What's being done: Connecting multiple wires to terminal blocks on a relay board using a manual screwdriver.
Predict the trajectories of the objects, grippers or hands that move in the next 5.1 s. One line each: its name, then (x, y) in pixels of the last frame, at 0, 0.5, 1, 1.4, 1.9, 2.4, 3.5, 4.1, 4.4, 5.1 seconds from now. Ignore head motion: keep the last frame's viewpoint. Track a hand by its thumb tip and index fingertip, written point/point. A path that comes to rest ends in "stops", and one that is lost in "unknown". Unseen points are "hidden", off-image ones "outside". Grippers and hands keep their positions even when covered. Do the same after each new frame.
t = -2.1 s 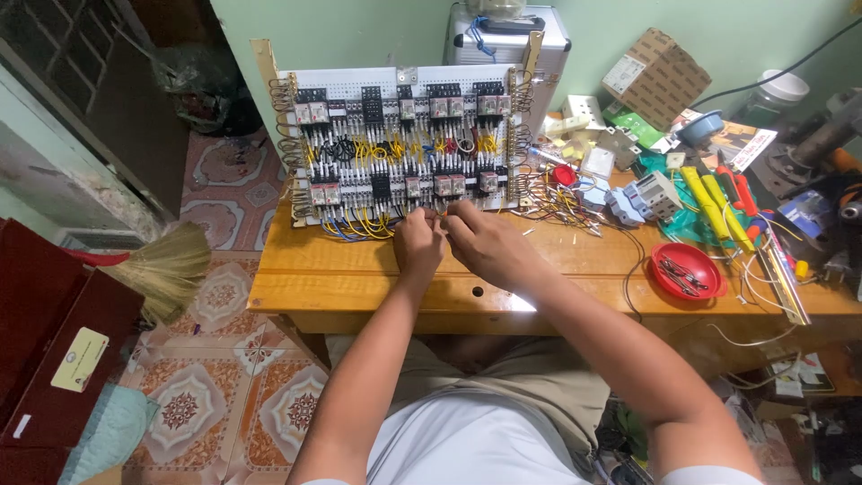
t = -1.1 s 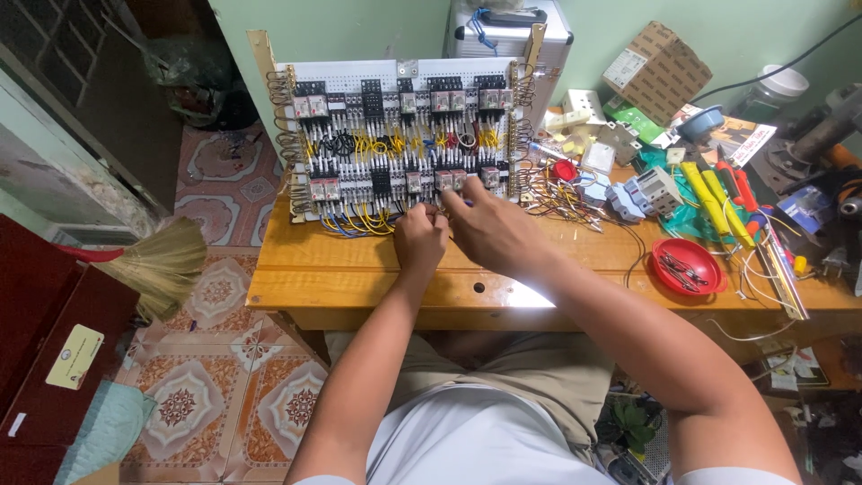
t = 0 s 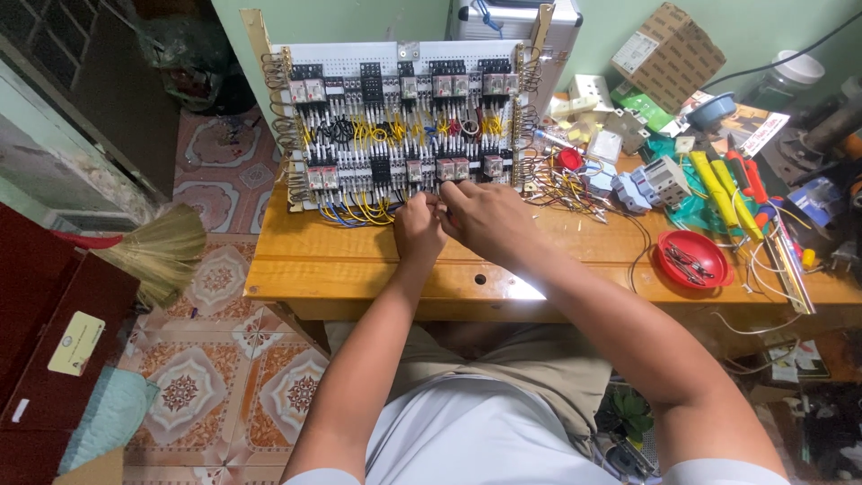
orange and blue screwdriver: hidden (581, 231) (563, 231) (529, 232) (532, 229) (533, 231) (566, 197) (518, 198) (508, 197) (507, 196)
short yellow wire with white ends: hidden (479, 238) (497, 204) (492, 206) (499, 206) (493, 203) (485, 199) stops
left hand: (437, 209)/(440, 211) (490, 248)/(489, 224) (493, 211)/(489, 213) (482, 212)/(483, 211) (497, 214)/(495, 212) (488, 206)/(493, 204) (487, 210)/(483, 222) (484, 209)/(481, 213) stops
right hand: (443, 214)/(455, 205) (591, 179)/(587, 200) (558, 177)/(555, 198) (497, 198)/(497, 198) (502, 193)/(506, 200) (504, 192)/(505, 196) (570, 161)/(570, 173) (512, 206)/(519, 193) (502, 209)/(511, 202) (502, 205)/(505, 193)

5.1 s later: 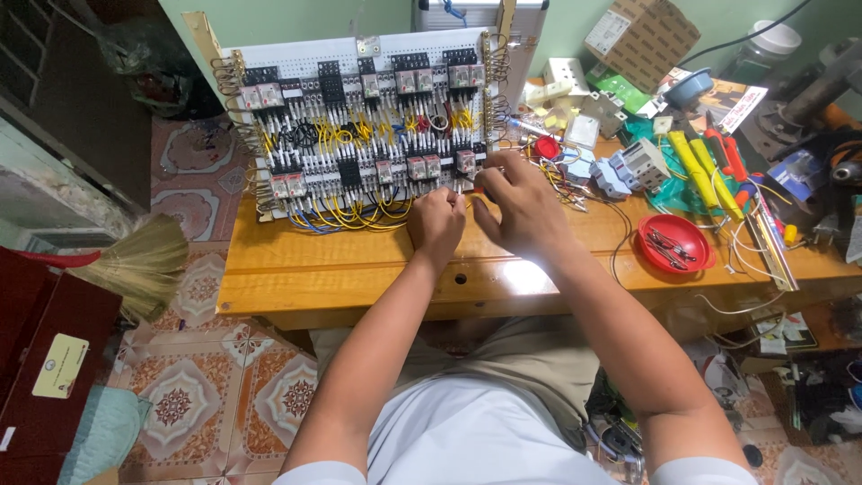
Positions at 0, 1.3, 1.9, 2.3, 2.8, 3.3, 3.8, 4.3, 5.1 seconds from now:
right hand: (475, 199)/(477, 187) (477, 200)/(480, 189) (480, 194)/(475, 184) (479, 199)/(480, 186) (475, 201)/(480, 191) (484, 197)/(474, 189) (485, 191)/(478, 181) (487, 195)/(481, 183) (493, 204)/(484, 184)

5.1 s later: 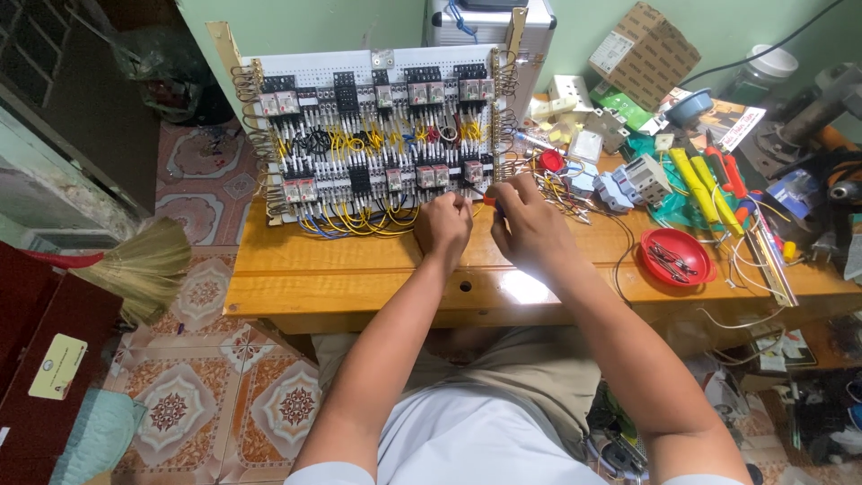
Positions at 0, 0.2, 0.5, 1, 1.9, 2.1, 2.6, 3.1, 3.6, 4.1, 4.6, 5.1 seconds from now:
orange and blue screwdriver: (490, 201) (490, 200) (483, 196) (480, 196) (584, 213) (590, 208) (604, 208) (581, 240) (576, 240) (570, 237) (562, 241) (588, 240)
short yellow wire with white ends: hidden hidden hidden hidden (513, 226) (526, 228) (529, 240) (533, 231) (521, 259) (531, 239) (530, 230) (527, 227)
left hand: (468, 205)/(469, 208) (468, 208)/(470, 210) (467, 205)/(467, 209) (468, 206)/(466, 209) (510, 228)/(504, 218) (528, 232)/(525, 226) (531, 240)/(523, 237) (535, 227)/(526, 239) (539, 250)/(539, 247) (540, 233)/(537, 226) (535, 214)/(532, 213) (529, 223)/(531, 218)
right hand: (498, 216)/(490, 196) (488, 216)/(488, 193) (484, 209)/(491, 194) (484, 206)/(493, 202) (608, 227)/(601, 221) (602, 224)/(609, 206) (608, 228)/(605, 212) (548, 240)/(548, 229) (547, 234)/(549, 234) (533, 239)/(541, 229) (527, 244)/(533, 240) (542, 242)/(548, 236)

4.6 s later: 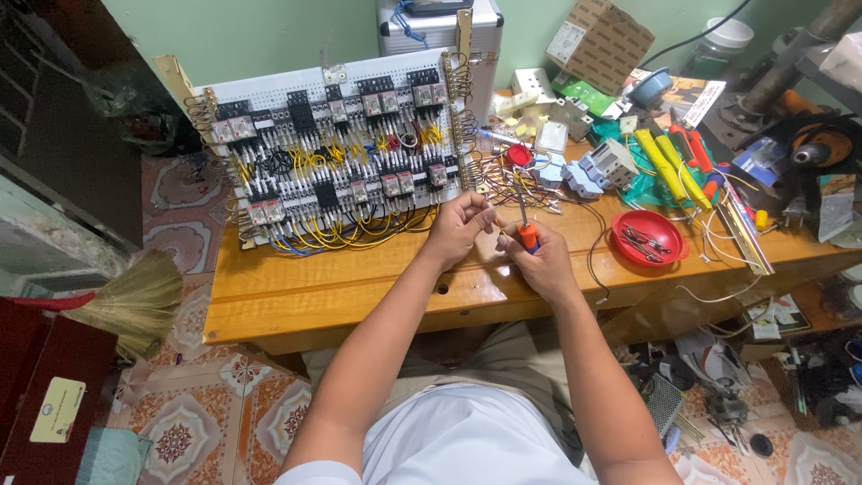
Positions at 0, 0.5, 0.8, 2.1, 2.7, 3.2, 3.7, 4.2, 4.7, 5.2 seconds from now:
orange and blue screwdriver: (527, 233) (552, 230) (551, 230) (547, 227) (544, 228) (465, 238) (432, 222) (420, 215) (420, 208) hidden
short yellow wire with white ends: (496, 225) (494, 223) (500, 229) (411, 211) (402, 214) (412, 219) (417, 225) hidden hidden hidden
left hand: (499, 209)/(497, 208) (496, 219)/(497, 213) (502, 228)/(502, 224) (410, 222)/(405, 213) (404, 221)/(404, 224) stops
right hand: (493, 239)/(499, 235) (507, 236)/(513, 230) (511, 245)/(513, 232) (514, 228)/(512, 224) (513, 233)/(514, 217) (477, 248)/(474, 231) (440, 232)/(437, 226) (420, 223)/(418, 210) (410, 221)/(399, 211) (399, 228)/(400, 221)

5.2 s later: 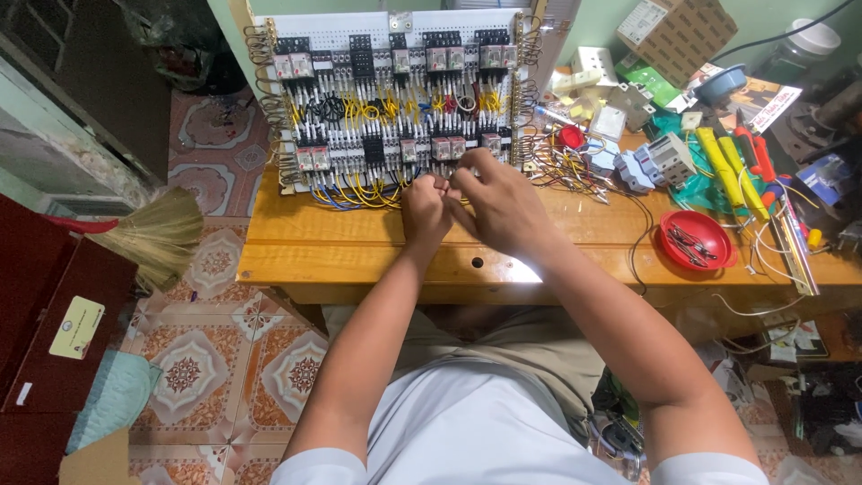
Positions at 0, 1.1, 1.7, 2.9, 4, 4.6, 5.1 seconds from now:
orange and blue screwdriver: hidden (462, 183) (458, 191) (464, 181) (464, 174) (548, 179) (561, 183)
short yellow wire with white ends: hidden hidden hidden hidden hidden (480, 202) (475, 185)
left hand: (452, 189)/(453, 193) (452, 191)/(453, 196) (455, 190)/(456, 195) (452, 186)/(454, 194) (449, 185)/(454, 190) (478, 206)/(476, 203) (469, 187)/(468, 189)
right hand: (454, 197)/(457, 189) (469, 187)/(461, 177) (465, 192)/(459, 183) (465, 195)/(474, 176) (464, 184)/(478, 181) (570, 160)/(567, 167) (595, 163)/(580, 176)

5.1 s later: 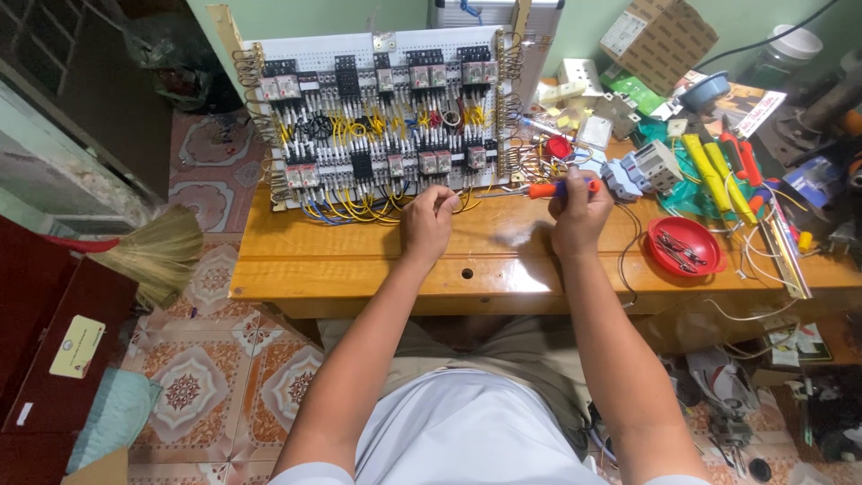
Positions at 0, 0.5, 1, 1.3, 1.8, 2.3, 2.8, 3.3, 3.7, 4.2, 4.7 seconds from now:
orange and blue screwdriver: (543, 190) (546, 199) (513, 231) (492, 232) (495, 233) (487, 230) (486, 231) (484, 227) (492, 232) (541, 203) (484, 176)
right hand: (575, 170)/(562, 182) (579, 169)/(562, 186) (488, 189)/(488, 181) (466, 190)/(464, 182) (469, 184)/(470, 191) (476, 183)/(474, 185) (459, 187)/(458, 182) (461, 184)/(460, 180) (476, 181)/(471, 182) (528, 210)/(514, 196) (486, 187)/(487, 185)

